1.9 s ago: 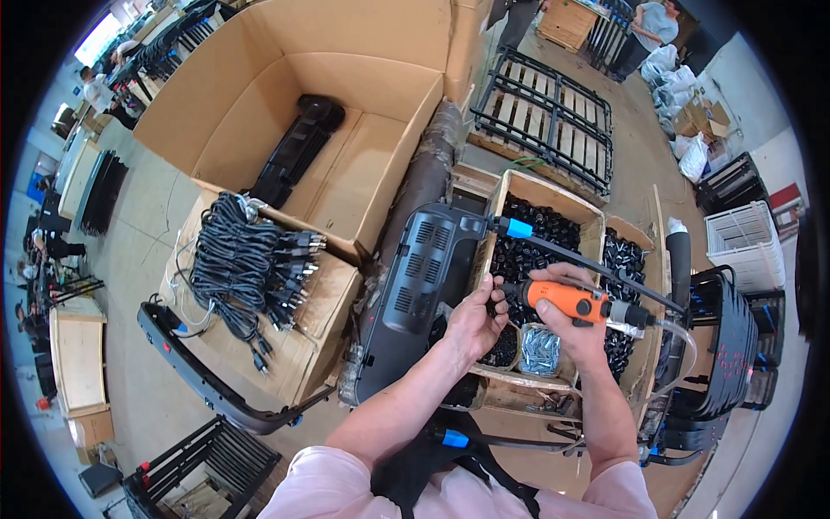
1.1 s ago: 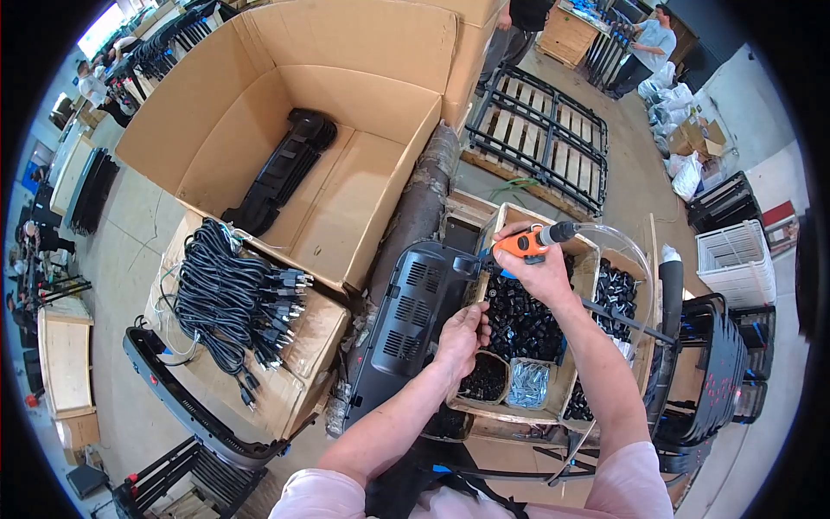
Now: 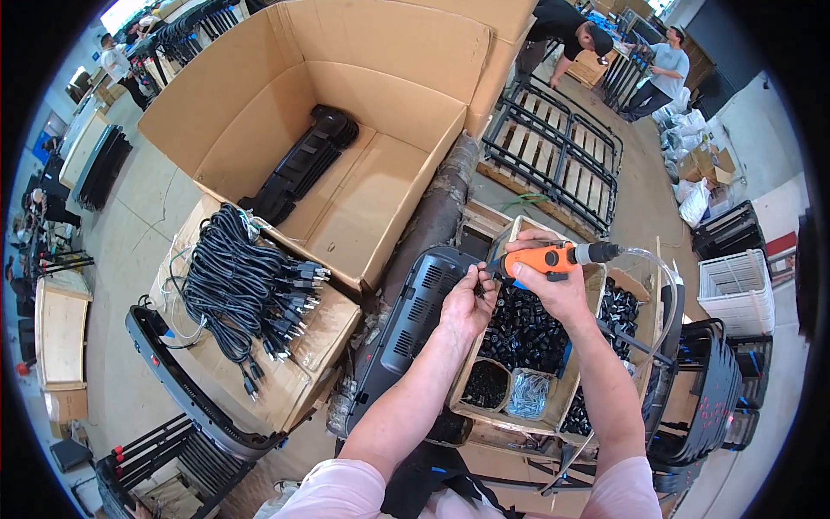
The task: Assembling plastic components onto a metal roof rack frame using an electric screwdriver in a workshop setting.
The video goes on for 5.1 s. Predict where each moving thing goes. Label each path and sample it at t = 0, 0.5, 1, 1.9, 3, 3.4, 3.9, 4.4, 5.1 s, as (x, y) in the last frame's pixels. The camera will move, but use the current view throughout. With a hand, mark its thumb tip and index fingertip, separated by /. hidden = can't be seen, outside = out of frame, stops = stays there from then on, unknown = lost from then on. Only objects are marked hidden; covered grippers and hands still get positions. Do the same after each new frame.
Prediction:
orange powered screwdriver: (545, 259) (517, 234) (500, 227) (498, 257) (470, 266) (447, 257) (439, 255) (498, 300) (588, 509)
left hand: (469, 264)/(480, 266) (477, 277)/(493, 280) (477, 285)/(489, 290) (431, 270)/(444, 274) (425, 271)/(437, 271) (445, 301)/(459, 302) (457, 375)/(472, 375) (415, 384)/(433, 389) (460, 415)/(455, 412)
right hand: (517, 268)/(524, 238) (490, 246)/(498, 217) (475, 242)/(479, 228) (476, 269)/(480, 232) (458, 275)/(461, 238) (435, 266)/(441, 234) (427, 266)/(431, 248) (470, 292)/(486, 256) (575, 496)/(599, 474)

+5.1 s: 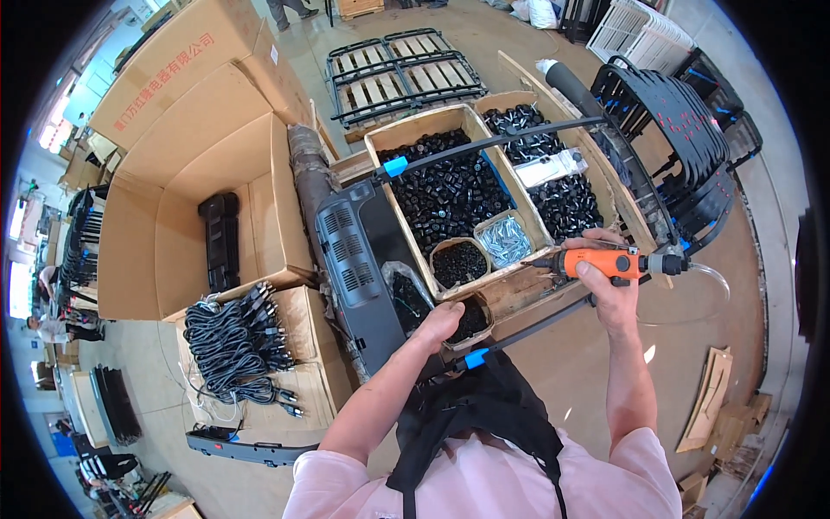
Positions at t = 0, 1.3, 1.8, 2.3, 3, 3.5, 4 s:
orange powered screwdriver: (602, 263) (498, 186) (490, 198) stops
left hand: (461, 304)/(462, 307) (435, 230)/(440, 229) (465, 289)/(469, 285) (444, 304)/(449, 296) (430, 323)/(443, 321) (396, 366)/(405, 357) (386, 370)/(390, 357)
right hand: (582, 266)/(588, 233) (478, 203)/(482, 194) (511, 246)/(509, 247) (463, 264)/(459, 262) (440, 325)/(432, 318) (374, 341)/(364, 330) (371, 342)/(360, 330)

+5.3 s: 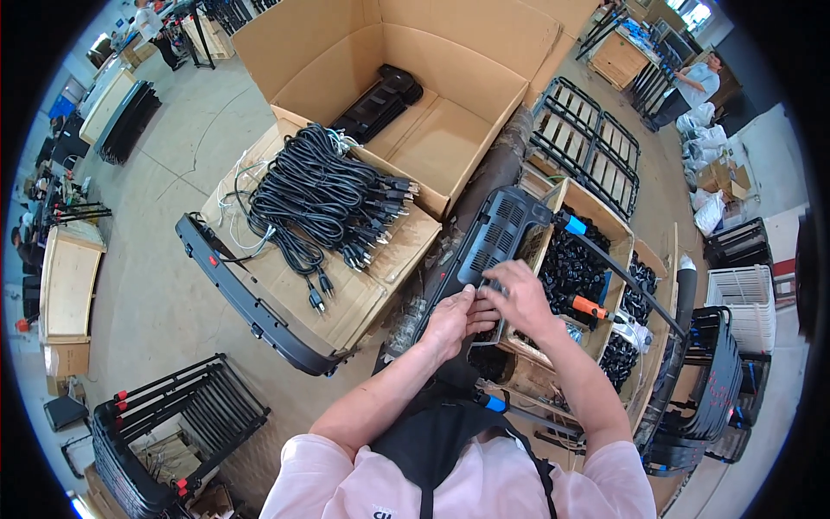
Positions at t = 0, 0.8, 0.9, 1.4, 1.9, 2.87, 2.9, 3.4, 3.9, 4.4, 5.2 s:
orange powered screwdriver: (589, 308) (589, 308) (589, 308) (589, 308) (589, 308) (589, 308) (589, 308) (580, 280) (624, 308) (596, 290) (558, 217)
left hand: (472, 289)/(489, 297) (487, 314)/(497, 318) (486, 317)/(495, 321) (502, 329)/(508, 335) (528, 314)/(527, 318) (532, 305)/(538, 309) (536, 307)/(543, 312) (525, 318)/(529, 318) (518, 283)/(526, 288) (510, 259)/(521, 264) (509, 258)/(523, 261)
right hand: (490, 291)/(492, 276) (494, 227)/(496, 216) (510, 233)/(512, 226) (527, 331)/(526, 325) (521, 324)/(520, 324) (572, 317)/(572, 313) (576, 314)/(575, 312) (557, 279)/(569, 276) (597, 304)/(608, 286) (573, 290)/(586, 268) (536, 219)/(550, 199)

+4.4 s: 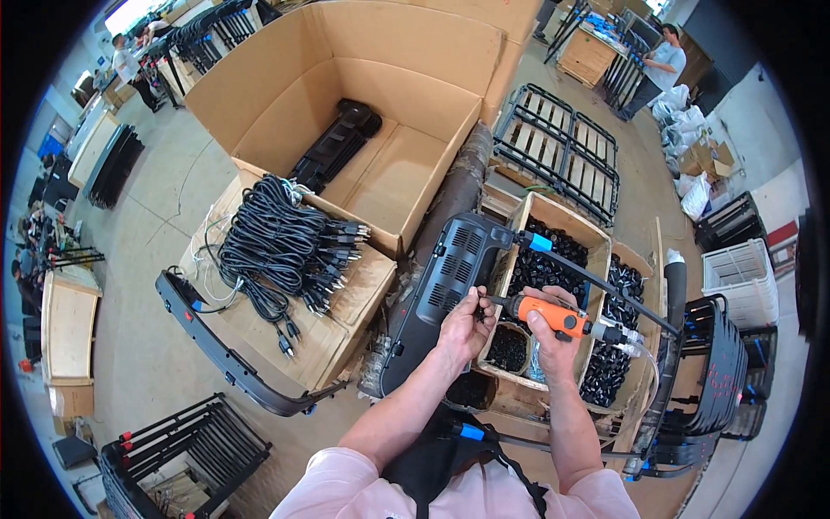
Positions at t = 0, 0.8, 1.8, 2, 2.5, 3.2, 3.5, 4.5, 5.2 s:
orange powered screwdriver: (551, 315) (502, 243) (467, 213) (466, 215) (497, 264) (492, 264) (480, 249) (487, 283) (527, 346)
left hand: (471, 287)/(483, 290) (469, 286)/(484, 287) (466, 293)/(479, 296) (463, 292)/(474, 292) (439, 271)/(453, 273) (444, 273)/(459, 270) (465, 299)/(478, 303) (451, 334)/(461, 334) (446, 331)/(458, 329)
right hand: (531, 315)/(547, 289) (486, 246)/(501, 222) (456, 228)/(461, 208) (454, 230)/(460, 208) (487, 271)/(497, 240) (482, 270)/(494, 241) (468, 256)/(479, 230) (474, 287)/(485, 257) (513, 344)/(524, 310)

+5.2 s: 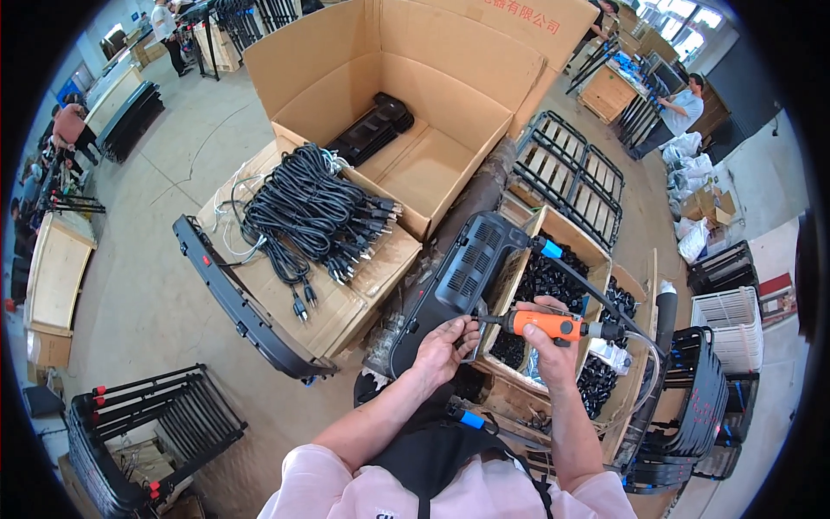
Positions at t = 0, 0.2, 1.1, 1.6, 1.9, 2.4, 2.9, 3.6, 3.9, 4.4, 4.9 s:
orange powered screwdriver: (546, 324) (539, 327) (529, 333) (519, 333) (482, 327) (452, 321) (470, 331) (473, 348) (466, 350) (449, 349) (429, 349)
left hand: (458, 319)/(468, 319) (455, 321)/(466, 320) (457, 329)/(465, 322) (451, 332)/(461, 329) (444, 346)/(457, 347) (432, 346)/(445, 350) (427, 340)/(439, 343) (421, 336)/(433, 336) (419, 335)/(433, 334) (418, 340)/(430, 334) (431, 353)/(446, 349)
right hand: (528, 328)/(539, 300) (521, 331)/(531, 302) (508, 339)/(519, 309) (499, 340)/(511, 307) (464, 334)/(473, 303) (438, 329)/(441, 303) (455, 338)/(464, 303) (461, 356)/(470, 322) (457, 358)/(467, 325) (440, 356)/(447, 323) (422, 355)/(425, 333)

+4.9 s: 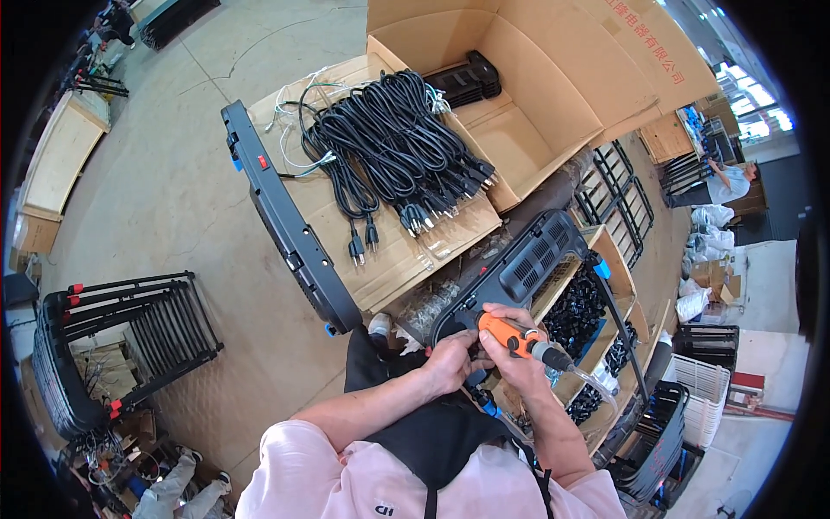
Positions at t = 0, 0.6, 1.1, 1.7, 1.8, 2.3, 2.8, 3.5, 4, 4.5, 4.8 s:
orange powered screwdriver: (511, 336) (600, 433) (527, 498) (509, 395) stops
black metal frame with vented plastic housing: (512, 275) (512, 275) (512, 275) (513, 270) (500, 265) (495, 275) (492, 265) (221, 117) (363, 141) (313, 253) (310, 238)
left hand: (475, 332)/(490, 331) (521, 330)/(532, 338) (543, 343)/(540, 341) (507, 408)/(478, 399) (505, 406)/(474, 398) (509, 402)/(485, 397) (487, 408)/(478, 410) (299, 419)/(318, 401) (138, 256)/(147, 237) (220, 211)/(219, 198) (239, 186)/(237, 162)
right hand: (485, 336)/(495, 315) (586, 433)/(607, 416) (518, 491)/(526, 489) (487, 404)/(479, 403) (477, 421)/(467, 424) (610, 360)/(609, 352) (614, 286)/(609, 297) (730, 487)/(738, 451) (425, 479)/(432, 468) (335, 378)/(338, 366) (334, 357)/(343, 349)

